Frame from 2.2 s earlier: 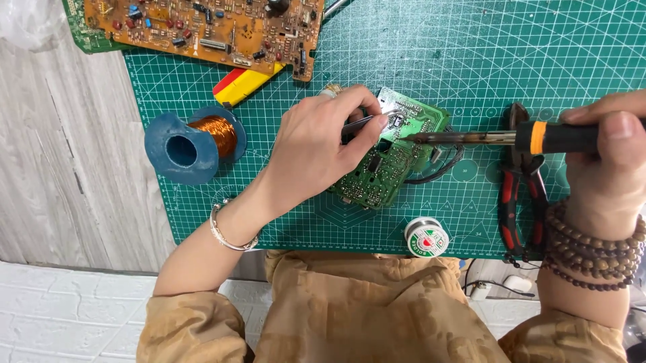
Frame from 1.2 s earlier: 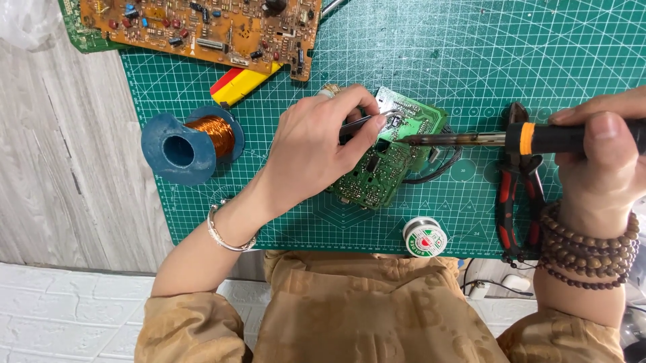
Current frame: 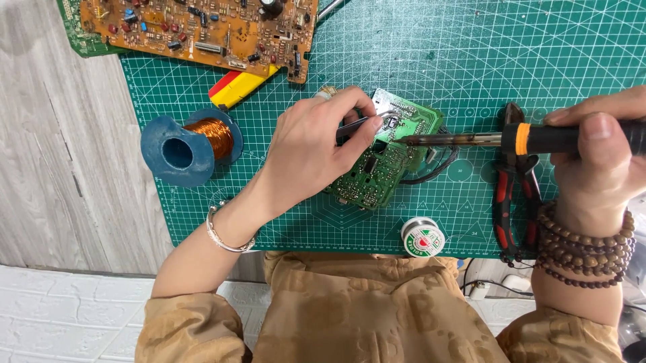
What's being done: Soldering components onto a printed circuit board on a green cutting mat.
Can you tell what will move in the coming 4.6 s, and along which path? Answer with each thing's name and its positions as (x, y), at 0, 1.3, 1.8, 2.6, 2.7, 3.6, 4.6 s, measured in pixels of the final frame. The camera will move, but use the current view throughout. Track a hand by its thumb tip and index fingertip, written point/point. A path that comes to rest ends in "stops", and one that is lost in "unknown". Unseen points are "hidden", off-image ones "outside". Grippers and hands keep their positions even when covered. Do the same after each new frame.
black and orange soldering iron: (525, 139) (596, 96) (575, 32) (642, 45) (645, 70) (539, 122) (540, 123)
curved metal tweezers: (356, 124) (355, 121) (343, 109) (344, 106) (345, 107) (349, 116) (348, 118)
left hand: (380, 121)/(369, 120) (375, 120)/(365, 116) (367, 106)/(363, 118) (370, 108)/(371, 98) (369, 110)/(365, 101) (375, 120)/(364, 121) (376, 123)/(366, 121)
right hand: (600, 115)/(570, 121) outside (593, 56)/(600, 22) outside outside (623, 100)/(588, 103) (629, 99)/(589, 106)

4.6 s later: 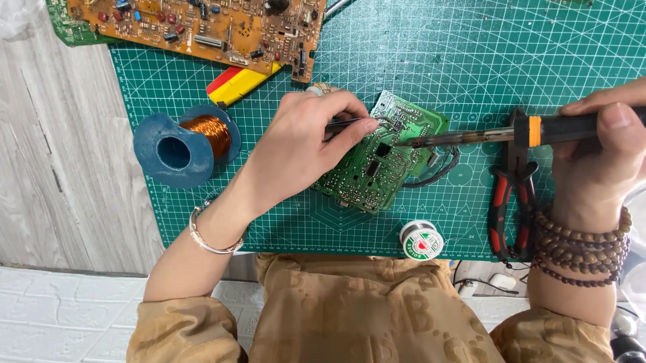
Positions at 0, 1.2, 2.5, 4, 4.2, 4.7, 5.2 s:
curved metal tweezers: (347, 123) (351, 136) stops
left hand: (376, 129)/(365, 127) (378, 137)/(368, 140) (379, 134)/(365, 133) stops
right hand: (622, 111)/(583, 116) (620, 113)/(583, 116) (627, 122)/(589, 119) (625, 122)/(590, 120) (626, 120)/(587, 119) (622, 123)/(587, 121) (628, 123)/(592, 120)

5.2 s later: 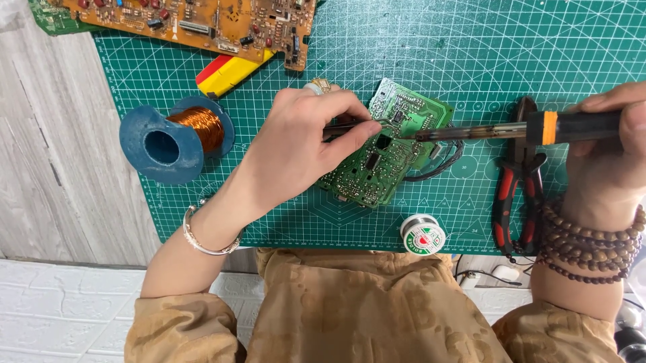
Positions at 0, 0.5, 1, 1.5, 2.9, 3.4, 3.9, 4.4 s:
black and orange soldering iron: (550, 128) (546, 129) (546, 129) (547, 128) (549, 128) (565, 130) (577, 133) (572, 128)
right hand: outside/(607, 108) (640, 111)/(600, 110) (643, 114)/(602, 111) (641, 111)/(602, 108) (645, 112)/(604, 110) outside/(618, 111) outside/(621, 113) outside/(622, 110)

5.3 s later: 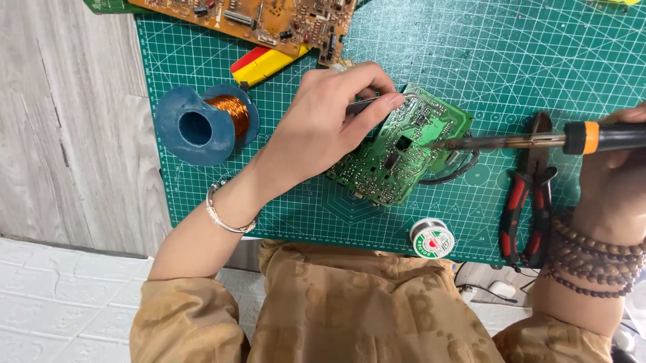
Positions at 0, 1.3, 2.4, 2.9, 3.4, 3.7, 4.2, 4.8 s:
black and orange soldering iron: (589, 137) (640, 141) outside outside outside outside outside outside
curved metal tweezers: (367, 103) (357, 56) (365, 54) (382, 130) (383, 122) (362, 95) stops
left hand: (403, 103)/(390, 104) (376, 65)/(371, 63) (387, 65)/(388, 52) (406, 141)/(397, 133) (405, 130)/(398, 127) (390, 102)/(383, 94) (394, 97)/(389, 91) (396, 96)/(386, 94)
right hand: outside/(643, 122) outside outside unknown

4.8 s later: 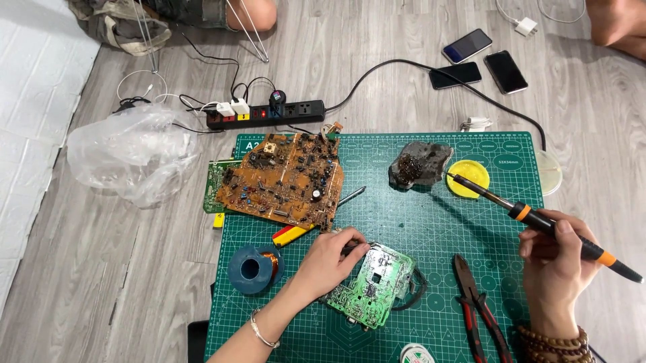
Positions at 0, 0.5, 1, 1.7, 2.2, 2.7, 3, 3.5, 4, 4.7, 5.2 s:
black and orange soldering iron: (530, 217) (494, 208) (488, 206) (487, 206) (492, 205) (544, 216) (525, 238) (496, 271) (491, 276) (493, 281) (486, 282)
right hand: (563, 223)/(545, 216) (503, 218)/(506, 206) (495, 214)/(500, 204) (492, 212)/(499, 203) (499, 210)/(506, 201) (590, 214)/(556, 218) (565, 231)/(536, 235) (530, 253)/(511, 261) (524, 258)/(508, 264) (526, 262)/(513, 268) (518, 262)/(505, 269)

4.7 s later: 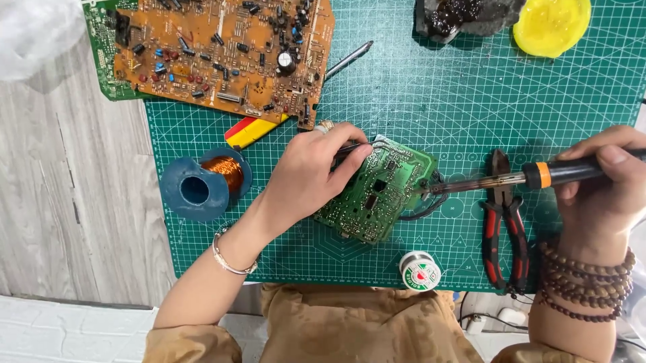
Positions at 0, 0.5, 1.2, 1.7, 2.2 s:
black and orange soldering iron: (545, 174) (535, 177) (538, 176) (549, 184) (559, 188)
right hand: (612, 151)/(586, 160) (600, 152)/(572, 160) (603, 154)/(572, 162) (618, 157)/(577, 168) (611, 173)/(583, 171)

